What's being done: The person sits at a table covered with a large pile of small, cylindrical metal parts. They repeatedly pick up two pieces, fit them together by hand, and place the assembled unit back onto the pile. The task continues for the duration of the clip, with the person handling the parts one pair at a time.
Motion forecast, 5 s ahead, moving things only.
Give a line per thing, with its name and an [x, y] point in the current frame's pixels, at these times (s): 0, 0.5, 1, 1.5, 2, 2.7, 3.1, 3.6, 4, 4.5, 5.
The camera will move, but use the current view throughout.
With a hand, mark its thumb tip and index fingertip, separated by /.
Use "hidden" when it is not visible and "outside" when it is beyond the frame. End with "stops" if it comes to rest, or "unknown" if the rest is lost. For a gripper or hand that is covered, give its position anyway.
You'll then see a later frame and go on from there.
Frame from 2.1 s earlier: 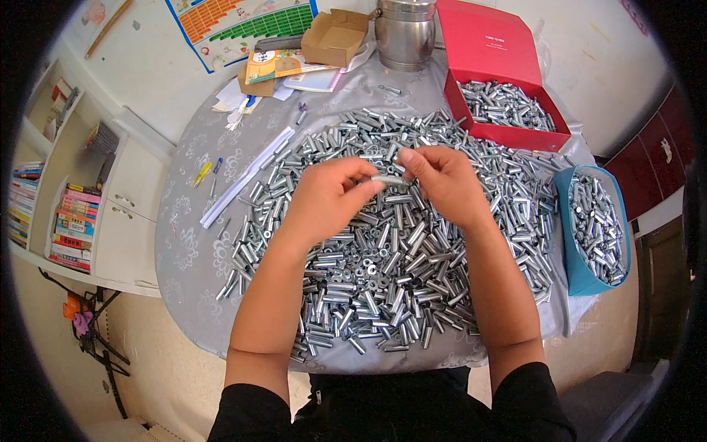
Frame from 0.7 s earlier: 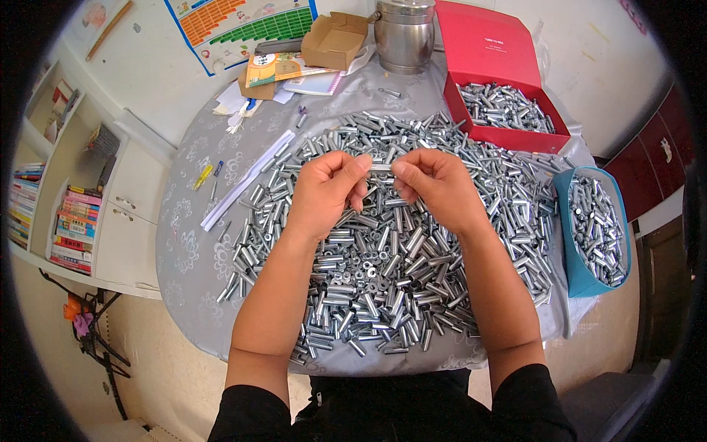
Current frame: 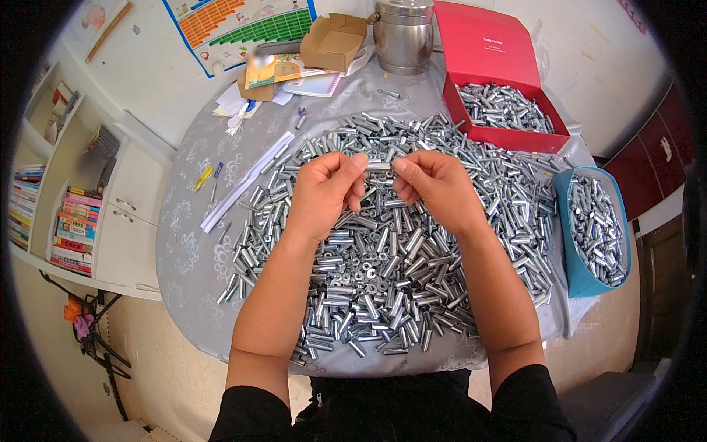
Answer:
silver metal sleeve bolt: hidden hidden hidden hidden hidden hidden hidden [390, 173] [391, 169] [390, 166] [391, 145]
left hand: [362, 157]/[362, 175] [362, 157]/[362, 176] [360, 156]/[361, 176] [357, 153]/[359, 176] [357, 158]/[358, 173] [405, 262]/[426, 235] [409, 256]/[416, 231] [376, 175]/[374, 166] [374, 172]/[379, 166] [375, 172]/[379, 163] [378, 150]/[382, 143]
right hand: [395, 171]/[393, 163] [397, 168]/[394, 162] [397, 170]/[394, 165] [397, 170]/[396, 147] [402, 169]/[400, 164] [439, 141]/[437, 134] [440, 140]/[438, 133] [406, 163]/[404, 175] [408, 161]/[407, 165] [410, 163]/[405, 160] [406, 136]/[402, 144]

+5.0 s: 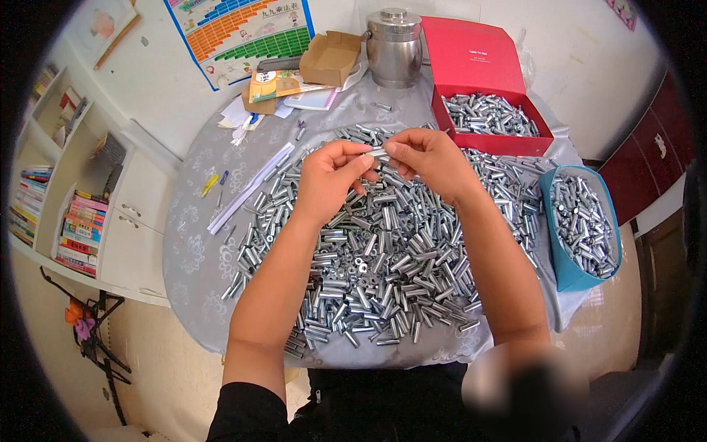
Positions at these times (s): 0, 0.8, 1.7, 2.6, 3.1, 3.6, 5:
silver metal sleeve bolt: [378, 152] [413, 177] [426, 181] [424, 178] hidden hidden hidden
silver metal sleeve bolt: hidden hidden hidden hidden hidden [423, 235] [376, 184]
left hand: [367, 157]/[370, 151] [400, 179]/[403, 175] [413, 180]/[416, 180] [410, 170]/[408, 196] [406, 210]/[405, 199] [414, 240]/[414, 230] [365, 179]/[365, 196]
right hand: [391, 144]/[388, 152] [430, 170]/[424, 175] [441, 182]/[435, 179] [435, 187]/[431, 172] [449, 177]/[448, 170] [446, 181]/[444, 186] [394, 180]/[390, 185]

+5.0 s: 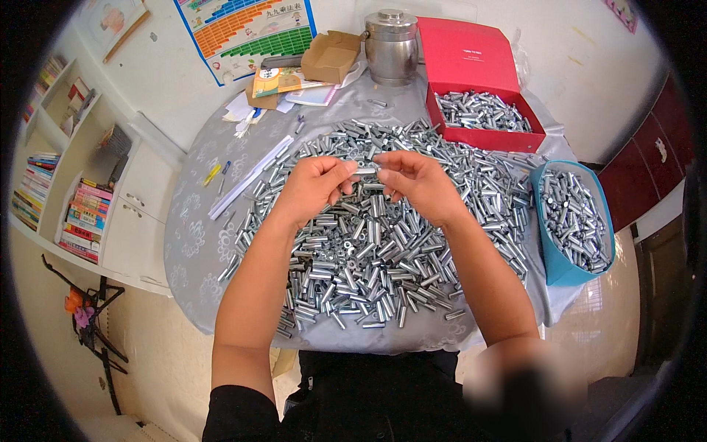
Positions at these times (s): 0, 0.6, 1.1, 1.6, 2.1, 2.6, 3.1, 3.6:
silver metal sleeve bolt: [365, 171] [355, 157] [356, 148] [356, 149] [361, 152] [371, 177] [371, 205] [372, 205]
left hand: [354, 166]/[354, 183] [342, 148]/[343, 168] [343, 138]/[345, 158] [343, 137]/[345, 157] [348, 139]/[350, 159] [358, 170]/[356, 188] [359, 195]/[361, 215] [355, 207]/[359, 203]
right hand: [382, 167]/[379, 173] [375, 155]/[371, 163] [373, 148]/[371, 151] [372, 148]/[370, 150] [383, 144]/[379, 150] [387, 178]/[383, 178] [388, 202]/[385, 197] [383, 212]/[382, 206]

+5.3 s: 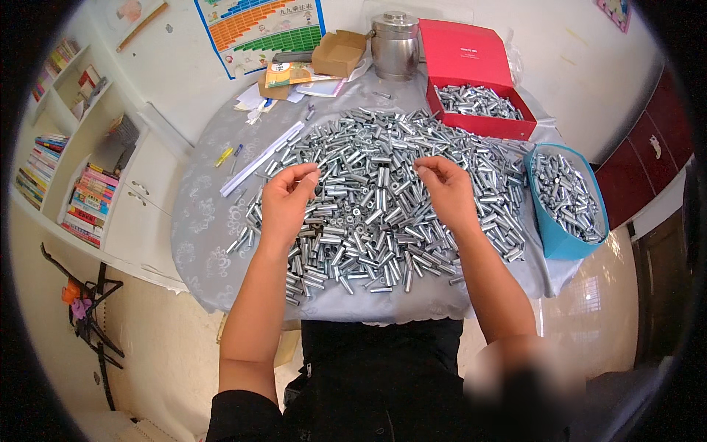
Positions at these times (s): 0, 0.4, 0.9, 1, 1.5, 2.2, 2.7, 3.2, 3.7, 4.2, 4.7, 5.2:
left hand: [315, 176]/[317, 168] [310, 172]/[314, 164] [309, 125]/[315, 124] [308, 124]/[314, 125] [291, 121]/[301, 122] [353, 102]/[358, 102] [422, 136]/[418, 132] [563, 386]/[545, 367] unknown
right hand: [422, 170]/[418, 165] [423, 160]/[418, 157] [392, 135]/[389, 133] [392, 133]/[390, 132] [412, 119]/[409, 121] [483, 101]/[472, 104] [509, 98]/[495, 101] [591, 135]/[578, 139] unknown

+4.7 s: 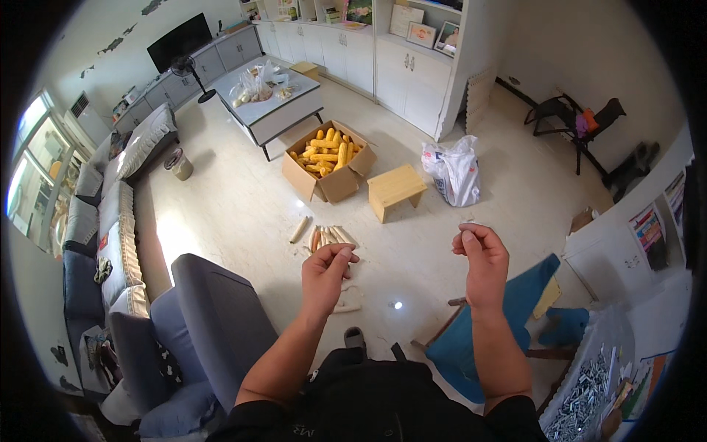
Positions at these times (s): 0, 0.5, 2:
left hand: [347, 251]/[354, 249] [317, 157]/[322, 158] [295, 76]/[298, 77]
right hand: [469, 234]/[462, 228] [419, 138]/[414, 137] [347, 57]/[345, 59]

